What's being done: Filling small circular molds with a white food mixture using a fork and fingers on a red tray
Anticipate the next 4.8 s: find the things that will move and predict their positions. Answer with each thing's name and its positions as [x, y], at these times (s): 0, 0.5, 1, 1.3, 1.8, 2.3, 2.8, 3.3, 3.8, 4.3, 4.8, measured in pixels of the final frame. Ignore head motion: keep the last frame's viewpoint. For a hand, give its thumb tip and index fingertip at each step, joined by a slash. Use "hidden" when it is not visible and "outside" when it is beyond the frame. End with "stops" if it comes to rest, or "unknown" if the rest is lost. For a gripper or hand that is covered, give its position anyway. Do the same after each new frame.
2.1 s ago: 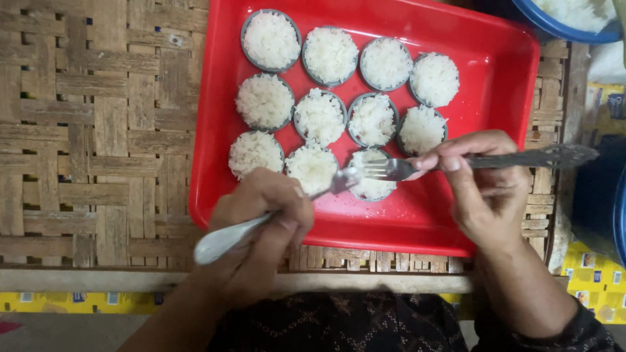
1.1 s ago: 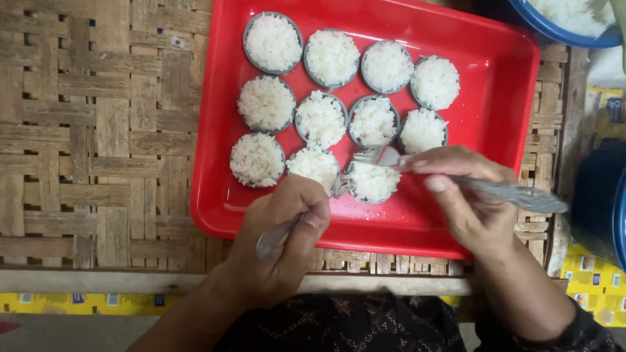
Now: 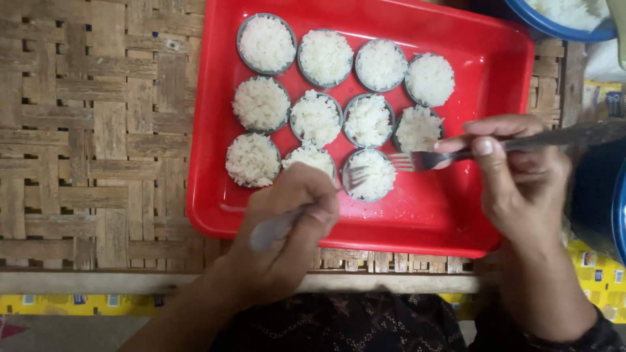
plain-handled metal fork: [311, 206] [323, 200] [323, 204] [310, 200] [239, 151] [245, 138] [241, 139] [265, 153] [238, 156] [247, 147] [227, 131]
ornate-handled metal fork: [504, 147] [507, 164] [515, 177] [507, 174] [443, 92] [445, 90] [445, 93] [448, 95] [433, 99] [455, 95] [430, 126]
left hand: [317, 218]/[332, 210] [332, 208]/[348, 204] [330, 214]/[345, 208] [319, 214]/[329, 209] [255, 156]/[257, 130] [256, 147]/[267, 133] [254, 147]/[265, 132] [281, 163]/[291, 161] [252, 158]/[260, 155] [259, 159]/[274, 149] [242, 137]/[246, 124]
right hand: [478, 141]/[481, 151] [484, 153]/[485, 149] [501, 158]/[506, 155] [474, 168]/[471, 158] [413, 91]/[410, 79] [415, 86]/[418, 73] [414, 91]/[416, 81] [416, 90]/[419, 81] [401, 96]/[405, 86] [430, 84]/[436, 76] [394, 125]/[398, 119]

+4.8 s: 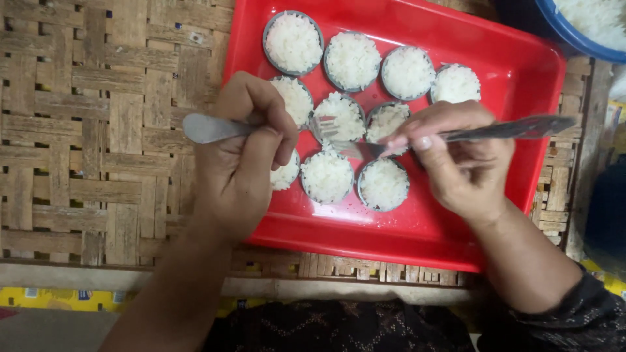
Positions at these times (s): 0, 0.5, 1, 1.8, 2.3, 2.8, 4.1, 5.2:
plain-handled metal fork: [261, 129] [264, 133] [252, 121] [257, 132] [294, 148] [365, 140] [365, 147] [341, 127]
ornate-handled metal fork: [450, 137] [456, 127] [439, 145] [459, 125] [524, 87] [521, 97] [510, 104] [514, 102]
left hand: [273, 136]/[281, 123] [273, 141]/[285, 133] [262, 125]/[266, 114] [266, 140]/[276, 127] [301, 159]/[323, 145] [380, 146]/[396, 142] [373, 164]/[391, 159] [345, 140]/[367, 131]
right hand: [415, 134]/[420, 128] [425, 122]/[430, 116] [404, 148]/[403, 143] [426, 120]/[430, 116] [509, 75]/[525, 64] [484, 91]/[496, 83] [478, 101]/[487, 92] [480, 102]/[488, 91]

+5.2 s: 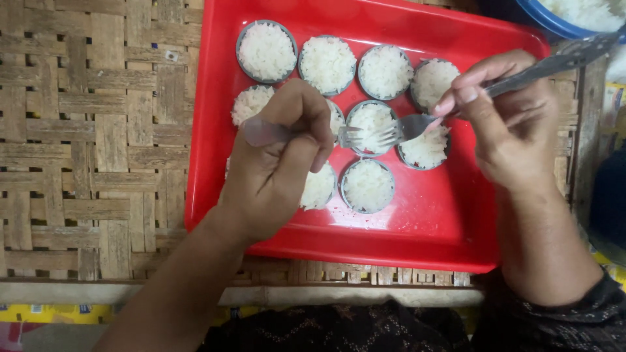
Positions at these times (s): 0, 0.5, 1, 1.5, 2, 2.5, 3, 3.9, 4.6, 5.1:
plain-handled metal fork: [301, 135] [318, 137] [358, 144] [387, 153] [384, 153] [401, 158] [401, 153] [398, 156] [393, 175] [392, 171]
ornate-handled metal fork: [497, 89] [506, 85] [536, 116] [536, 108] [542, 112] [556, 114] [566, 123] [555, 108] [563, 115] [558, 115]
left hand: [309, 146]/[325, 137] [327, 151]/[349, 134] [367, 159]/[389, 151] [393, 167]/[413, 161] [399, 161]/[416, 158] [408, 170]/[427, 171] [404, 167]/[426, 164] [398, 173]/[418, 166] [402, 185]/[423, 181] [396, 184]/[419, 177]
right hand: [462, 92]/[469, 81] [480, 82]/[496, 67] [530, 101]/[537, 95] [503, 100]/[518, 91] [518, 107]/[526, 98] [521, 103]/[531, 100] [552, 108]/[562, 101] [521, 104]/[529, 98] [535, 110]/[553, 99] [524, 116]/[537, 104]

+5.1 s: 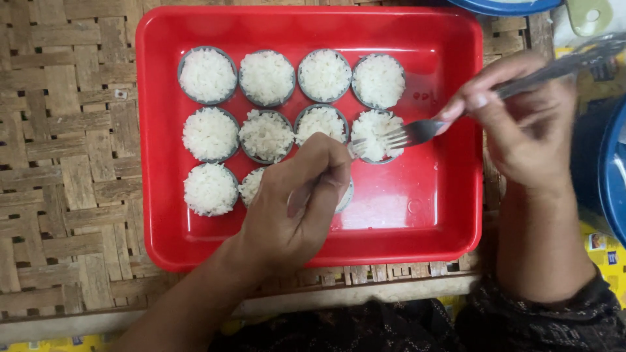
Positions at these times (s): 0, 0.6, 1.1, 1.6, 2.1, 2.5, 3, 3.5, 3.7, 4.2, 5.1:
plain-handled metal fork: [321, 179] [319, 177] [324, 180] [311, 181] [315, 164] [318, 188] [318, 188] [324, 190] [323, 187] [318, 187] [316, 187]
ornate-handled metal fork: [502, 92] [501, 96] [501, 96] [474, 101] [469, 109] [484, 109] [464, 123] [446, 130] [481, 126] [456, 129] [456, 125]
left hand: [331, 191]/[344, 182] [331, 188]/[343, 182] [335, 192]/[349, 189] [323, 189]/[338, 182] [324, 176]/[337, 171] [332, 197]/[341, 192] [329, 195]/[340, 191] [334, 196]/[349, 190] [330, 192]/[343, 190] stops
right hand: [470, 97]/[479, 84] [477, 96]/[489, 81] [474, 96]/[485, 85] [436, 106]/[440, 102] [432, 113]/[438, 108] [443, 112]/[452, 102] [416, 126]/[424, 118] [399, 133]/[406, 128] [434, 118]/[440, 113] [408, 126]/[417, 124] [410, 120]/[415, 122]

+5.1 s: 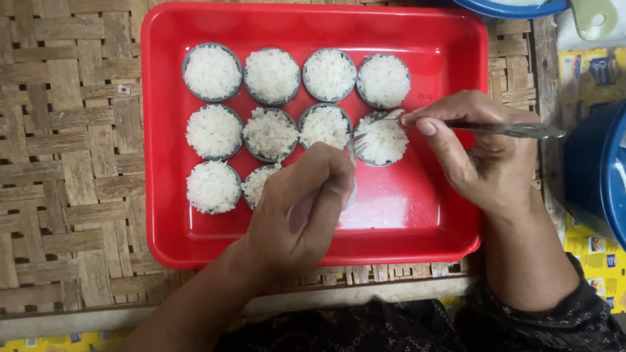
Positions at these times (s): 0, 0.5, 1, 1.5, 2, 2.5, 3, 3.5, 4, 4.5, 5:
plain-handled metal fork: [323, 186] [332, 169] [329, 178] [327, 163] [300, 178] [322, 174] [339, 179] [338, 174] [338, 174] [336, 169] [338, 174]
ornate-handled metal fork: [464, 126] [468, 135] [463, 126] [500, 105] [479, 115] [512, 103] [513, 95] [513, 100] [515, 107] [516, 136] [534, 155]
left hand: [337, 193]/[349, 191] [344, 177]/[357, 169] [343, 188]/[352, 185] [334, 175]/[347, 169] [314, 183]/[328, 170] [331, 183]/[346, 179] [356, 186]/[366, 186] [351, 184]/[362, 183] [352, 185]/[360, 183] [347, 179]/[357, 177] [348, 184]/[360, 179]
right hand: [417, 119]/[423, 122] [417, 130]/[431, 126] [426, 123]/[428, 120] [470, 92]/[475, 80] [447, 106]/[450, 102] [482, 92]/[488, 82] [483, 86]/[487, 87] [477, 92]/[482, 87] [483, 93]/[485, 92] [476, 117]/[486, 116] [528, 131]/[553, 119]

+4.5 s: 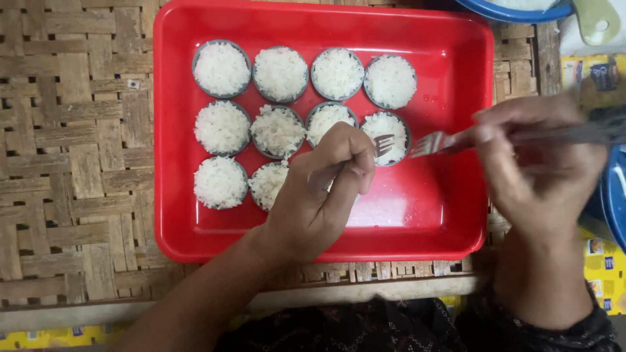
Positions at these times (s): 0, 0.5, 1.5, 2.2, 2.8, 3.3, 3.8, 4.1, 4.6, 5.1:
plain-handled metal fork: [346, 164] [349, 169] [310, 143] [269, 169] [157, 126] [162, 129] [158, 125] [142, 126] [127, 126] [123, 130]
ornate-handled metal fork: [518, 137] [535, 155] [532, 146] [322, 143] [216, 105] [211, 112] [212, 111] [196, 105] [181, 101] [179, 105]
pinch of white rice: hidden hidden hidden hidden hidden hidden hidden outside [335, 114] [326, 132]
left hand: [357, 174]/[368, 172] [357, 179]/[371, 174] [319, 146]/[324, 136] [301, 151]/[308, 137] [185, 114]/[182, 105] [190, 113]/[187, 109] [186, 109]/[186, 107] [163, 110]/[162, 102] [142, 108]/[140, 100] [140, 115]/[139, 104]
right hand: [480, 117]/[490, 117] [530, 132]/[554, 121] [514, 132]/[520, 119] [339, 154]/[339, 121] outside outside [549, 4]/outside outside [351, 118]/[339, 104] [337, 130]/[337, 126]

